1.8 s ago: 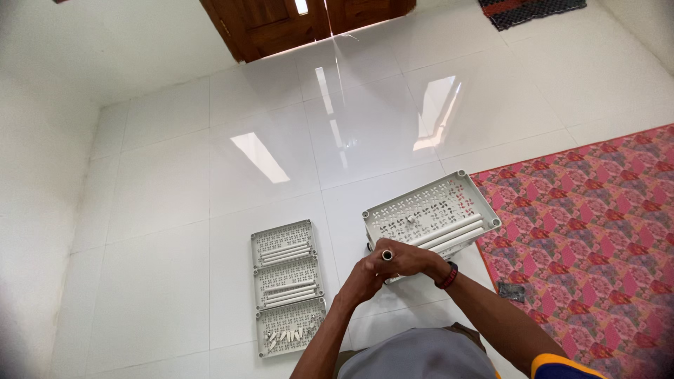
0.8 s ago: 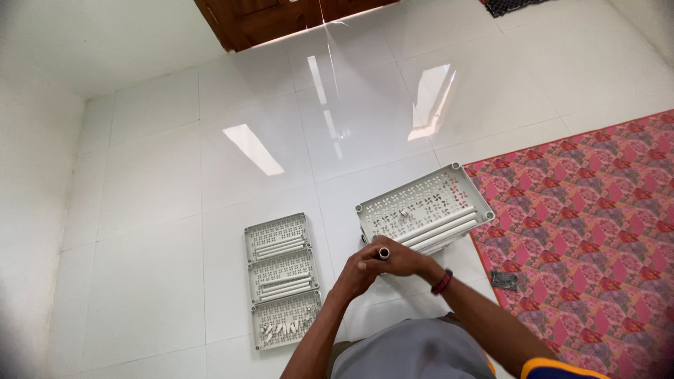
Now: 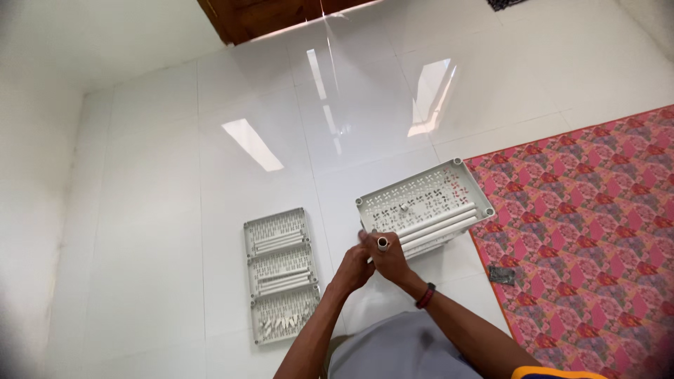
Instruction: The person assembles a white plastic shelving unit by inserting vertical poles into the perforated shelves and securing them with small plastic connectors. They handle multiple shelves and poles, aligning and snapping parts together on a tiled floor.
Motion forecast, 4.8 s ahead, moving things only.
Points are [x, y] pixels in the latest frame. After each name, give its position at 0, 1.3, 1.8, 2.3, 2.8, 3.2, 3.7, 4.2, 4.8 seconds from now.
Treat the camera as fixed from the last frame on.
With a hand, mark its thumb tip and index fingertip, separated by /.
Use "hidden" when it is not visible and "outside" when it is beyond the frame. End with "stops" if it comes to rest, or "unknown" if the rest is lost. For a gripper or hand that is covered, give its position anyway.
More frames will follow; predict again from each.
right hand: [360, 234]/[375, 253] [360, 241]/[372, 256] [368, 233]/[370, 254] [361, 247]/[378, 260] [369, 232]/[371, 252] [361, 261]/[384, 258] [371, 222]/[378, 246] [356, 254]/[366, 262] [362, 227]/[369, 249]

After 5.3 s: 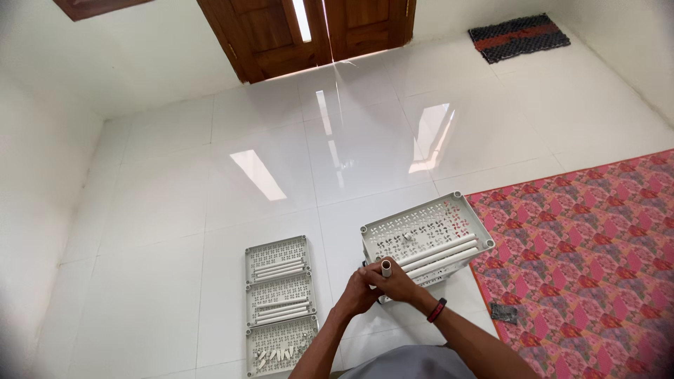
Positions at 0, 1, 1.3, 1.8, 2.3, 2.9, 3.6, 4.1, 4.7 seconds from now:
white plastic shelving unit: [425, 241] [417, 237] [404, 238] [388, 239] [379, 240] [368, 239] stops
white plastic pole: [385, 271] [319, 240] stops
white plastic pole: [435, 248] [435, 248] [407, 249] [385, 243] [411, 226] [431, 228] [444, 234] [440, 237] [439, 238]
left hand: [384, 289]/[385, 276] [376, 279]/[377, 269] [357, 270]/[357, 260] [335, 261]/[336, 249] [337, 265]/[329, 255] [328, 270]/[307, 266] [418, 269]/[415, 254] [421, 264]/[420, 252] [423, 264]/[422, 252]
right hand: [360, 271]/[376, 286] [396, 257]/[395, 247] [410, 254]/[402, 243] [392, 250]/[389, 241] [407, 234]/[410, 225] [426, 232]/[428, 224] [437, 242]/[440, 232] [434, 244]/[436, 237] [431, 247]/[433, 239]

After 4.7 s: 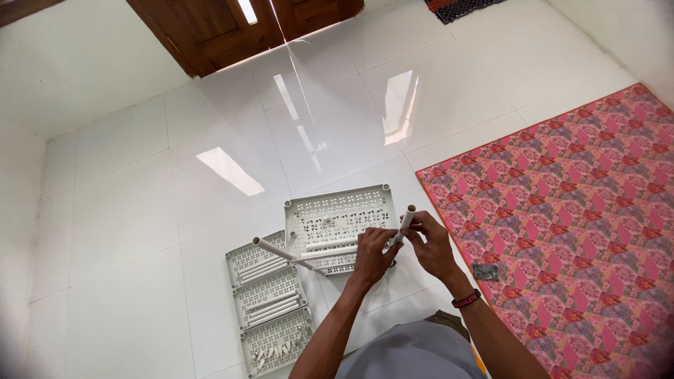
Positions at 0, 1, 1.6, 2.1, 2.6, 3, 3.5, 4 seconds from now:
right hand: [403, 230]/[404, 221] [404, 231]/[401, 221] [407, 230]/[403, 222] [407, 233]/[401, 225] [413, 235]/[405, 228] [409, 237]/[401, 228] [379, 232]/[394, 241] [389, 208]/[394, 231]

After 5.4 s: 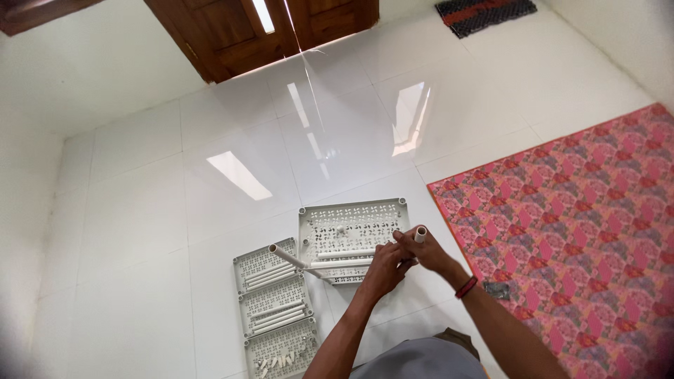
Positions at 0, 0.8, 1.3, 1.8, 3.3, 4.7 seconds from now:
white plastic pole: [417, 238] [418, 249] [418, 246] [415, 243] [417, 249] [422, 251]
right hand: [397, 234]/[407, 255] [397, 255]/[408, 265] [407, 228]/[410, 253] [395, 247]/[414, 260] [397, 241]/[406, 261] [412, 232]/[414, 258]

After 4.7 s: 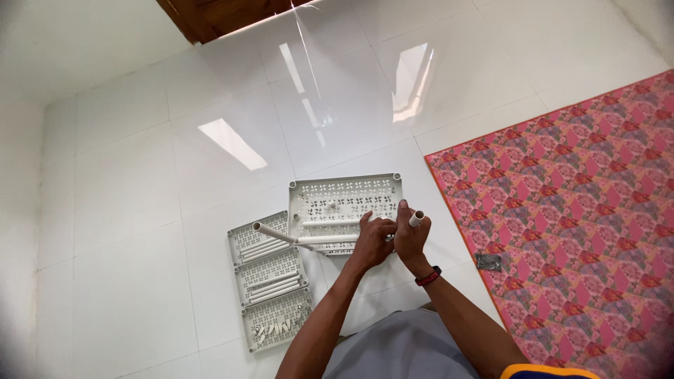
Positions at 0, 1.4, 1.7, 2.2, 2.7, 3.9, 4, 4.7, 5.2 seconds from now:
right hand: [402, 205]/[404, 230] [385, 218]/[394, 232] [382, 222]/[403, 236] [404, 201]/[403, 227] [386, 223]/[402, 237] [394, 201]/[397, 224] [399, 198]/[400, 223] [388, 206]/[394, 229] [384, 208]/[395, 228]

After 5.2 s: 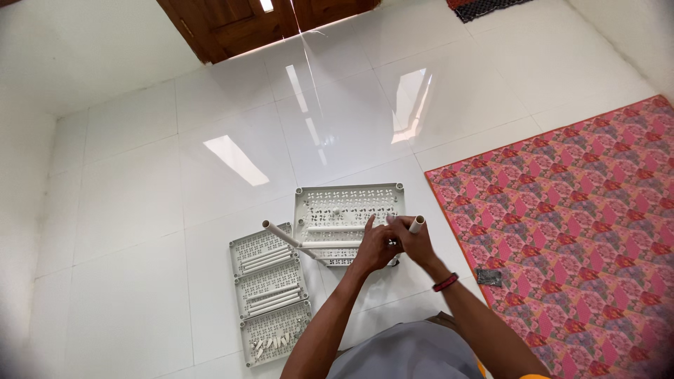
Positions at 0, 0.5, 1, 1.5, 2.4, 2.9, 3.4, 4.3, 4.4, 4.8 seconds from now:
right hand: [389, 217]/[400, 237] [393, 220]/[395, 239] [389, 225]/[394, 240] [394, 218]/[398, 239] [387, 238]/[403, 249] [396, 218]/[403, 241] [403, 214]/[405, 238] [400, 213]/[406, 237] [405, 211]/[406, 236] [394, 233]/[406, 243]

